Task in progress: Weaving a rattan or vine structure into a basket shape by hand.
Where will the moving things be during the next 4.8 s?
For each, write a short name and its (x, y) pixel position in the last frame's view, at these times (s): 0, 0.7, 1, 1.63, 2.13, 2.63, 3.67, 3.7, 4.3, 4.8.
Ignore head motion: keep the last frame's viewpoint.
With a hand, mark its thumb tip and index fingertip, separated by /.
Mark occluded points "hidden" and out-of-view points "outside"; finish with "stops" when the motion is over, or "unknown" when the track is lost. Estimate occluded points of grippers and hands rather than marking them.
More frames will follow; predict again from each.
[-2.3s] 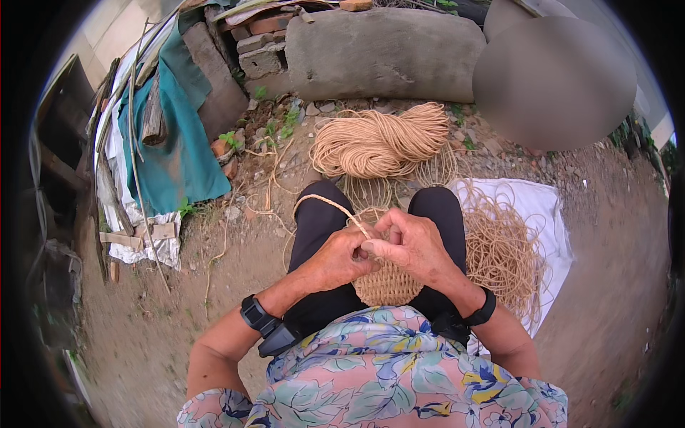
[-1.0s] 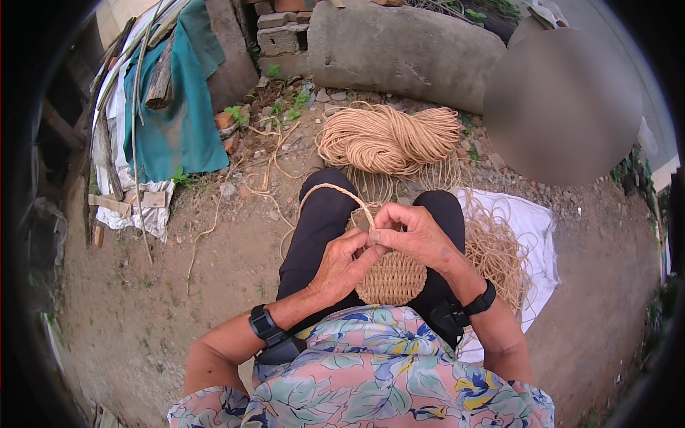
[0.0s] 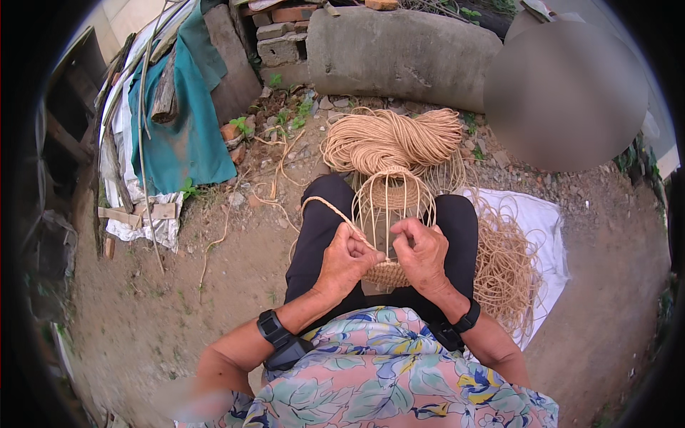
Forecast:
partly woven basket frame: (392, 225) (390, 231) (390, 228) (391, 232) (395, 228) (397, 232) (395, 257) (394, 257) (394, 249) (393, 245)
long twisted weaving cord: (326, 203) (333, 217) (338, 224) (372, 208) (405, 155) (398, 154) (342, 161) (342, 168) (342, 180) (343, 179)
left hand: (382, 255)/(366, 241) (377, 265)/(373, 261) (390, 265)/(391, 256) (377, 259)/(389, 251) (382, 179)/(392, 182) (395, 192)/(403, 194) (389, 226)/(386, 231) (388, 226)/(384, 232) (386, 223)/(377, 230) (383, 232)/(372, 228)
right hand: (402, 234)/(398, 231) (414, 244)/(412, 234) (396, 271)/(397, 264) (414, 263)/(422, 267) (423, 194)/(432, 197) (426, 198)/(436, 202) (380, 204)/(388, 208) (381, 203)/(388, 207) (399, 212)/(395, 209) (399, 217)/(393, 214)

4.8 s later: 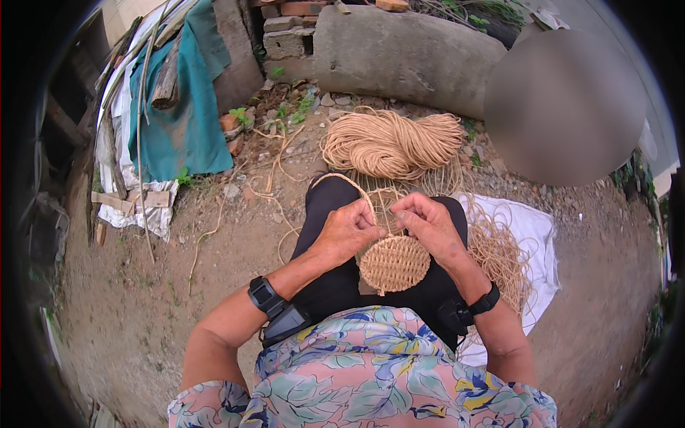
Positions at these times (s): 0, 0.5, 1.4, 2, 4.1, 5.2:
partly woven basket frame: (391, 246) (387, 239) (388, 235) (386, 234) (387, 238) (393, 229)
long twisted weaving cord: (345, 178) (343, 186) (344, 196) (340, 206) (369, 220) (356, 194)
left hand: (381, 233)/(371, 228) (378, 255)/(373, 231) (386, 267)/(384, 242) (384, 266)/(373, 235) (382, 257)/(390, 251) (402, 261)/(401, 256)
right hand: (399, 218)/(393, 215) (400, 242)/(398, 236) (393, 252)/(374, 221) (390, 256)/(387, 239) (421, 249)/(413, 276) (413, 231)/(412, 230)

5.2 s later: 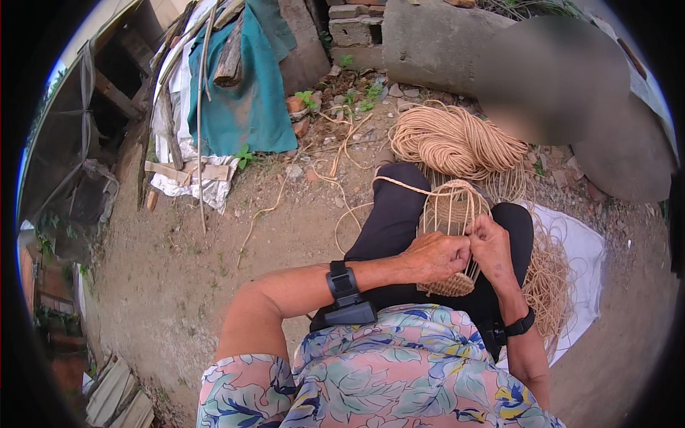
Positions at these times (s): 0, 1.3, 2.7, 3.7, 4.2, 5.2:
partly woven basket frame: (453, 230) (452, 234) (455, 230) (447, 239) (449, 241) (443, 242)
long twisted weaving cord: (420, 190) (419, 229) (457, 222) (439, 263) (442, 256) (482, 265)
left hand: (459, 263)/(457, 259) (441, 285)/(440, 271) (453, 290)/(455, 274) (466, 177)/(458, 169) (454, 197)/(467, 187) (442, 199)/(459, 192)
right hand: (472, 235)/(471, 234) (478, 280)/(477, 267) (473, 229)/(474, 220) (463, 276)/(473, 281) (483, 262)/(492, 262) (527, 271)/(537, 270)

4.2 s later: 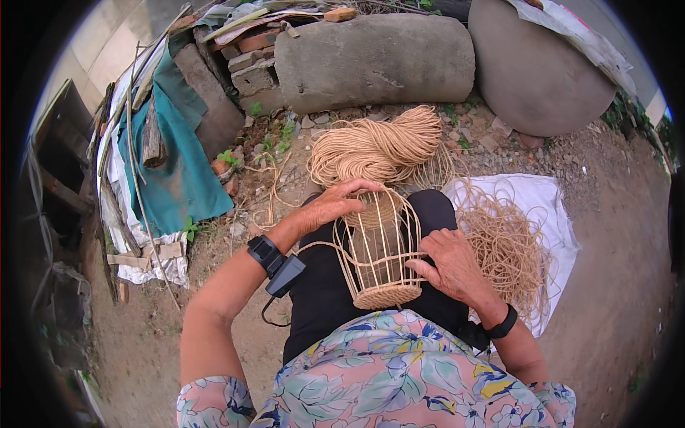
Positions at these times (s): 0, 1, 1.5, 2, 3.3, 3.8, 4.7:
partly woven basket frame: (379, 246) (378, 248) (381, 247) (380, 248) (381, 247) (381, 242) (378, 232)
long twisted weaving cord: (375, 262) (422, 257) (446, 259) (437, 265) (391, 260) (453, 278) (432, 272)
left hand: (368, 205)/(381, 191) (364, 209)/(378, 197) (366, 209)/(383, 198) (362, 211)/(379, 198) (388, 207)/(376, 204) (382, 202)/(369, 201) (387, 290)/(388, 277)
right hand: (416, 254)/(427, 251) (469, 247)/(481, 241) (517, 257)/(521, 259) (482, 261)/(495, 271) (424, 262)/(437, 255) (576, 270)/(579, 277) (445, 261)/(430, 269)

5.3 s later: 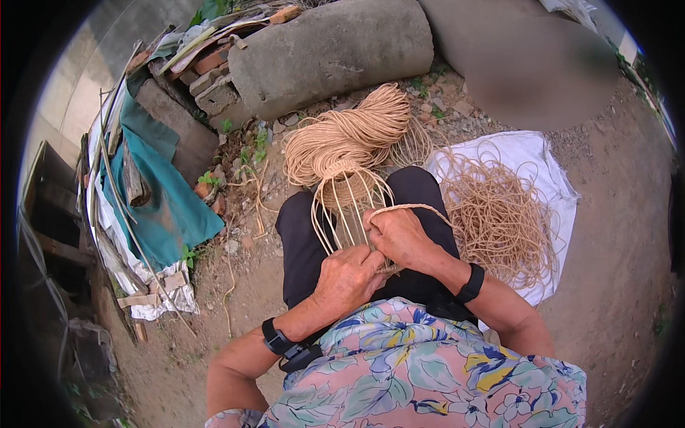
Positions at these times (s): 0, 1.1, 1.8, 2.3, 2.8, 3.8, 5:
partly woven basket frame: (353, 219) (356, 217) (359, 225) (361, 234) (353, 229) (358, 228) (359, 230)
long twisted weaving cord: (415, 207) (366, 199) (361, 210) (382, 212) (287, 255) (420, 216) (419, 224)
left hand: (385, 278)/(376, 265) (382, 260)/(377, 257) (372, 275)/(370, 260) (357, 220)/(351, 209) (143, 282)/(144, 283) (352, 259)/(352, 254) (336, 257)/(335, 254)
right hand: (373, 233)/(372, 229) (383, 205)/(384, 207) (388, 240)/(390, 228) (400, 231)/(409, 235) (419, 223)/(429, 221) (501, 204)/(509, 207) (502, 202)/(508, 205)

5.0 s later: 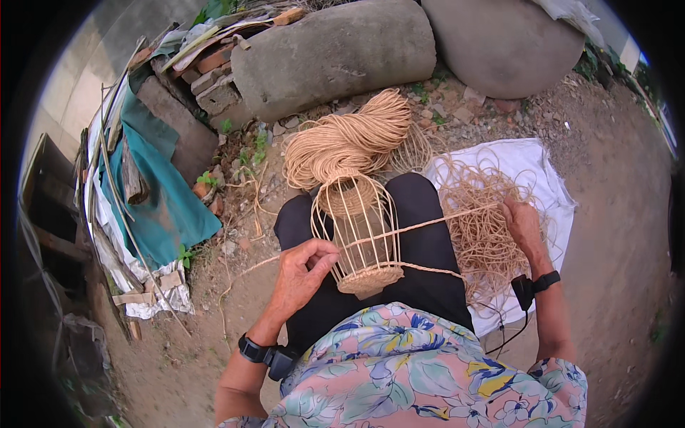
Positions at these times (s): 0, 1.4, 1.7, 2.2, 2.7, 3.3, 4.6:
partly woven basket frame: (358, 230) (352, 214) (352, 212) (349, 208) (337, 202) (332, 188) (338, 178)
long twisted weaving cord: (417, 226) (435, 276) (355, 294) (373, 282) (361, 283) (354, 284) (375, 223)
left hand: (335, 256)/(334, 253) (341, 230)/(336, 214) (353, 234)/(350, 225) (325, 217)/(325, 216) (309, 217)/(312, 220) (298, 205)/(301, 208) (300, 192)/(307, 191)
right hand: (500, 206)/(506, 210) (465, 286)/(463, 280) (375, 222)/(370, 226) (393, 205)/(391, 185) (370, 210)/(373, 212) (373, 216)/(370, 200) (428, 205)/(430, 227)

